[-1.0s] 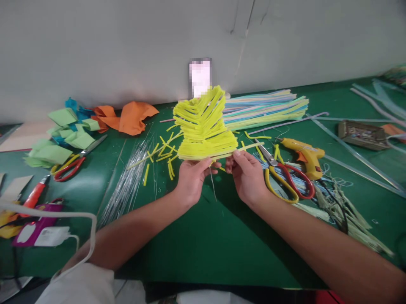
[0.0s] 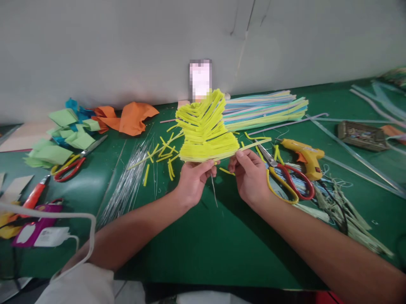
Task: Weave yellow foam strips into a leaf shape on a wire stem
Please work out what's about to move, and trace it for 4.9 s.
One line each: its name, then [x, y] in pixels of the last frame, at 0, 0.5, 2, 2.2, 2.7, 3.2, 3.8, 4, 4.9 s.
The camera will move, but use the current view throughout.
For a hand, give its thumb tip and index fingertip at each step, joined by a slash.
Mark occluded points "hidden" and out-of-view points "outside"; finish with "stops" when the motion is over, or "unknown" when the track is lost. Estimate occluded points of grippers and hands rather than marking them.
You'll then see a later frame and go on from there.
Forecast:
yellow woven leaf on wire stem: [205, 131] [205, 131] [207, 131] [206, 130] [222, 132] [203, 151] [203, 148] stops
scissors with red and yellow handles: [282, 174] [282, 174] [282, 174] [282, 174] [282, 174] [282, 174] [275, 172] [276, 173] [312, 177]
left hand: [216, 161]/[213, 150] [218, 161]/[215, 156] [218, 162]/[216, 158] [217, 162]/[214, 157] [187, 143]/[193, 144] [188, 142]/[187, 132] [204, 166]/[207, 165] [203, 167]/[205, 166] [198, 167]/[199, 165]
right hand: [236, 151]/[238, 163] [237, 151]/[240, 150] [231, 154]/[234, 162] [230, 155]/[233, 157] [233, 161]/[236, 162] [223, 167]/[218, 165] [280, 186]/[285, 181] [284, 184]/[287, 171] [310, 185]/[307, 170]

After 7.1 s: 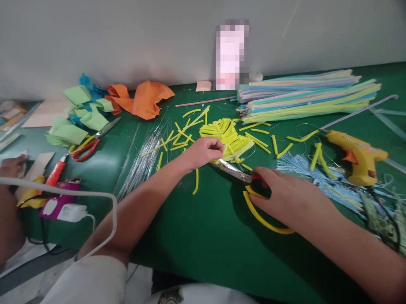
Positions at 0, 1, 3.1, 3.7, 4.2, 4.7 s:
scissors with red and yellow handles: [252, 184] [249, 183] [312, 180] [311, 177] [331, 172] [305, 181]
left hand: [222, 157]/[220, 156] [222, 157]/[220, 156] [220, 154]/[218, 153] [188, 151]/[194, 152] [232, 156]/[234, 148] [225, 162]/[239, 156]
right hand: [253, 190]/[255, 176] [254, 187]/[249, 169] [311, 172]/[321, 179] [308, 181]/[326, 170] [321, 183]/[334, 167] [303, 191]/[301, 173]

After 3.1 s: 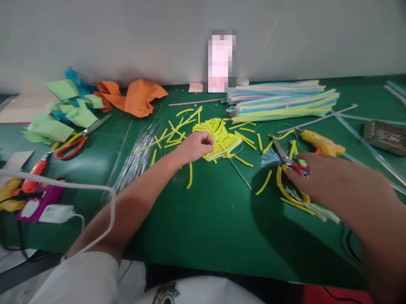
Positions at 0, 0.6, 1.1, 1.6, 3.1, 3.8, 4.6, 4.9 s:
yellow woven leaf on wire stem: [219, 139] [216, 140] [220, 136] [211, 137] [207, 134] stops
scissors with red and yellow handles: [289, 170] [288, 168] [303, 163] [282, 171] [269, 176] [269, 178] [270, 177] [275, 173]
left hand: [212, 150]/[210, 149] [182, 147]/[187, 148] [223, 151]/[224, 145] [217, 157]/[229, 152] [223, 156]/[230, 154] [230, 149]/[231, 151] [232, 145]/[226, 148] [232, 140]/[227, 146]
right hand: [289, 164]/[297, 170] [287, 172]/[301, 162] [297, 173]/[307, 161] [284, 181]/[282, 166] [270, 185]/[268, 171] [272, 187]/[268, 172] [259, 187]/[271, 173] [270, 184]/[277, 173]

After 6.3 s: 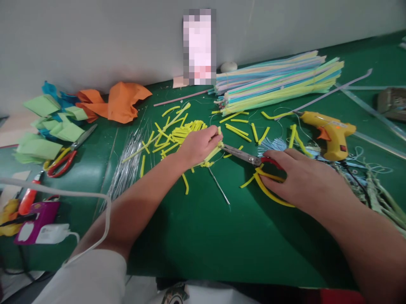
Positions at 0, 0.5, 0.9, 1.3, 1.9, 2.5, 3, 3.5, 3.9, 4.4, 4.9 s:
yellow woven leaf on wire stem: [192, 134] [190, 134] [190, 135] [190, 134] [192, 135] [191, 134] [193, 133] [193, 134] [194, 135] [199, 150] [199, 150]
scissors with red and yellow handles: [263, 167] [262, 167] [260, 167] [260, 166] [261, 167] [258, 164] [256, 162] [255, 162] [255, 162] [302, 162] [300, 168]
left hand: [221, 137]/[216, 143] [221, 137]/[216, 143] [221, 137]/[216, 144] [220, 137]/[215, 144] [220, 134]/[212, 143] [221, 136]/[215, 145] [222, 137]/[214, 145] [221, 137]/[214, 144] [219, 132]/[210, 141] [201, 124]/[194, 132] [187, 126]/[183, 125]
right hand: [262, 173]/[266, 160] [260, 172]/[260, 159] [259, 171]/[256, 157] [261, 171]/[258, 157] [262, 171]/[259, 158] [264, 169]/[264, 165] [258, 165]/[260, 160] unknown

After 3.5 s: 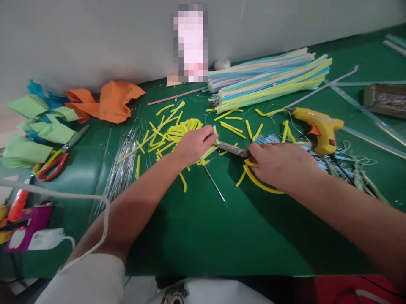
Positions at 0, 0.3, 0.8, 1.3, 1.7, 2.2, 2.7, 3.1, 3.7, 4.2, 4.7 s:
yellow woven leaf on wire stem: [188, 133] [189, 134] [193, 149] [193, 149] [193, 149] [193, 149] [193, 149] [193, 149] [193, 149] [189, 148] [189, 143]
scissors with red and yellow handles: [249, 158] [249, 158] [293, 157] [291, 161] [300, 165] stops
long yellow strips: hidden hidden hidden hidden hidden hidden [159, 119] [178, 118] [200, 113] [155, 78] [131, 93]
left hand: [216, 135]/[209, 143] [214, 131]/[206, 139] [195, 123]/[189, 131] [181, 125]/[178, 124] [215, 111]/[214, 112] [215, 110]/[217, 113] [112, 124]/[111, 131] [148, 123]/[150, 115] [191, 111]/[194, 114] [147, 95]/[155, 98] unknown

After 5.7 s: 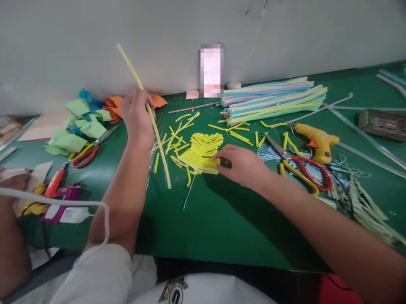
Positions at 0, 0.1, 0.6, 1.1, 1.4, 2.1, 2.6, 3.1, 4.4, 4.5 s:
yellow woven leaf on wire stem: [203, 154] [203, 153] [202, 153] [205, 152] [206, 149] [228, 121] [232, 117] [225, 123] [242, 109] [242, 108]
long yellow strips: [150, 113] [156, 125] [159, 165] [160, 159] stops
left hand: [147, 96]/[150, 106] [154, 98]/[156, 110] [176, 139]/[170, 139] [199, 167]/[202, 167] [199, 161]/[198, 165] [202, 148]/[200, 144] [211, 148]/[208, 145] [208, 145]/[209, 146] stops
right hand: [217, 165]/[215, 160] [214, 173]/[211, 166] [227, 166]/[226, 168] [215, 167]/[217, 173] [217, 158]/[225, 171] [228, 149]/[222, 152] [227, 151]/[227, 157] [229, 150]/[230, 156] [234, 148]/[234, 149] [234, 149]/[233, 151]

